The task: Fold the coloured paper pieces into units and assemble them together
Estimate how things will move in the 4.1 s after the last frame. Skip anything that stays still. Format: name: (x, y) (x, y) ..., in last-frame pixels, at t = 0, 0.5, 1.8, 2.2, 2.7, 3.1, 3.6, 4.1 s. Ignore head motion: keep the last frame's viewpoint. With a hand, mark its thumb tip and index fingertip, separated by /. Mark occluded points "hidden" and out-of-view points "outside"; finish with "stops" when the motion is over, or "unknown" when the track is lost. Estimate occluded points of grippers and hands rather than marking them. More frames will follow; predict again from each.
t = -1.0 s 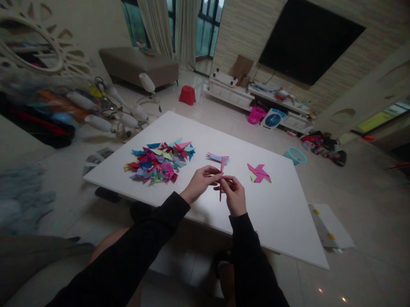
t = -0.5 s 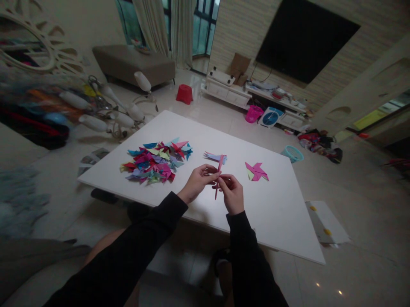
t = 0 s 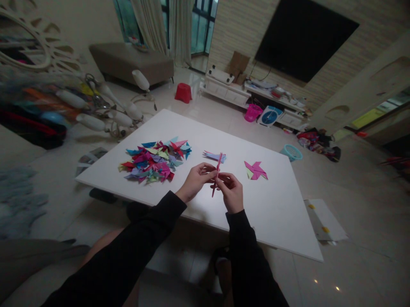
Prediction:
pink paper airplane: (217, 173) (220, 169) (222, 169) (223, 163) (223, 164) (231, 166) stops
left hand: (219, 172)/(215, 170) (221, 174)/(216, 171) (217, 181)/(219, 177) (217, 174)/(213, 170) (218, 175)/(211, 172) (223, 182)/(221, 179) (218, 178)/(216, 177) (223, 180)/(221, 178)
right hand: (215, 177)/(218, 176) (218, 178)/(220, 177) (222, 177)/(226, 177) (228, 176)/(229, 179) (226, 176)/(229, 179) (222, 178)/(224, 178) stops

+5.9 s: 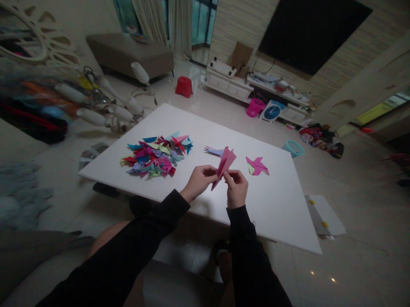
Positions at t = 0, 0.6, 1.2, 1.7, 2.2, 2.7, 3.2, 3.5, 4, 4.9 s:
pink paper airplane: (225, 165) (232, 166) (238, 167) (239, 168) (237, 170) (225, 168) (234, 165) (238, 177) (228, 164) (222, 155)
left hand: (223, 177)/(221, 175) (223, 180)/(221, 173) (219, 183)/(218, 175) (218, 182)/(217, 173) (214, 176)/(212, 168) (212, 164)/(207, 162) (212, 166)/(204, 155) (218, 180)/(220, 180) (214, 167)/(216, 167) (216, 155)/(216, 155)
right hand: (224, 172)/(227, 174) (230, 171)/(235, 173) (237, 169)/(240, 174) (241, 168)/(243, 175) (242, 169)/(244, 177) (226, 171)/(225, 174) (232, 170)/(231, 174) (232, 177)/(231, 181) (230, 180)/(230, 182) (194, 209)/(192, 206)

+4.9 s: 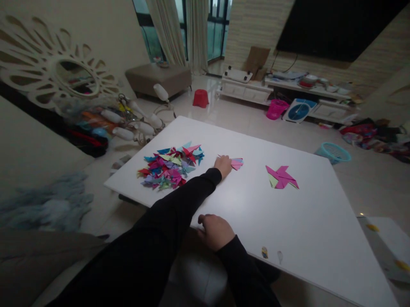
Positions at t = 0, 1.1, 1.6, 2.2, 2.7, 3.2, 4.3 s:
magenta paper crane: hidden (157, 159) (170, 154) (239, 197) (221, 192) (223, 192) (228, 191)
left hand: (229, 165)/(230, 165) (158, 164)/(155, 164) (168, 156)/(170, 156) (236, 194)/(238, 194) (220, 187)/(222, 188) (222, 187)/(224, 185) (225, 182)/(226, 174)
right hand: (201, 231)/(200, 225) (200, 231)/(199, 224) (211, 220)/(209, 214) (265, 201)/(256, 191) (226, 197)/(227, 190) (226, 198)/(228, 194) (229, 194)/(231, 197)

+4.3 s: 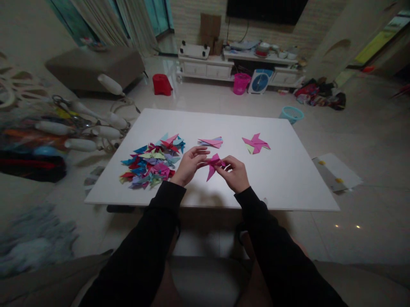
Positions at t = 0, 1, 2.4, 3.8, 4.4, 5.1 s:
left hand: (209, 158)/(208, 151) (217, 166)/(215, 164) (213, 164)/(211, 162) (219, 165)/(214, 161) (216, 163)/(211, 159) (216, 161)/(209, 154)
right hand: (215, 166)/(217, 167) (221, 160)/(223, 161) (222, 157)/(226, 155) (225, 158)/(230, 153) (222, 158)/(223, 158) (220, 161)/(223, 159)

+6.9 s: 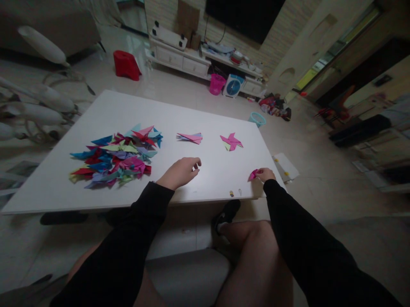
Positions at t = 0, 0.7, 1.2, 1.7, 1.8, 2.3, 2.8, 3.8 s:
magenta paper crane: (133, 165) (133, 165) (135, 163) (170, 164) (179, 165) (211, 151) stops
left hand: (197, 170)/(201, 169) (199, 163)/(199, 166) (191, 155)/(193, 158) (162, 133)/(164, 139) (153, 130)/(155, 135) (201, 151)/(202, 149) (211, 152)/(207, 153) (209, 154)/(202, 152)
right hand: (256, 175)/(257, 174) (232, 158)/(232, 157) (141, 162)/(141, 160) (169, 158)/(174, 159) (180, 159)/(185, 161) (214, 148)/(219, 152) (212, 153)/(215, 155) (209, 154)/(211, 156)

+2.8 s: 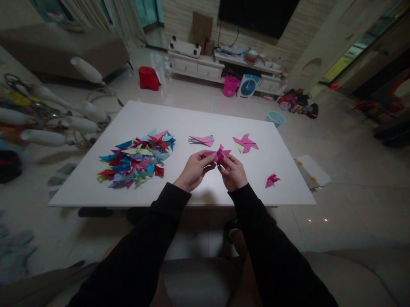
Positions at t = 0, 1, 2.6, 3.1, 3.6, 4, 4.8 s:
right hand: (220, 156)/(223, 158) (216, 156)/(219, 159) (224, 155)/(225, 158) (227, 154)/(228, 154) (233, 150)/(230, 155) (226, 156)/(228, 157) (241, 153)/(227, 150)

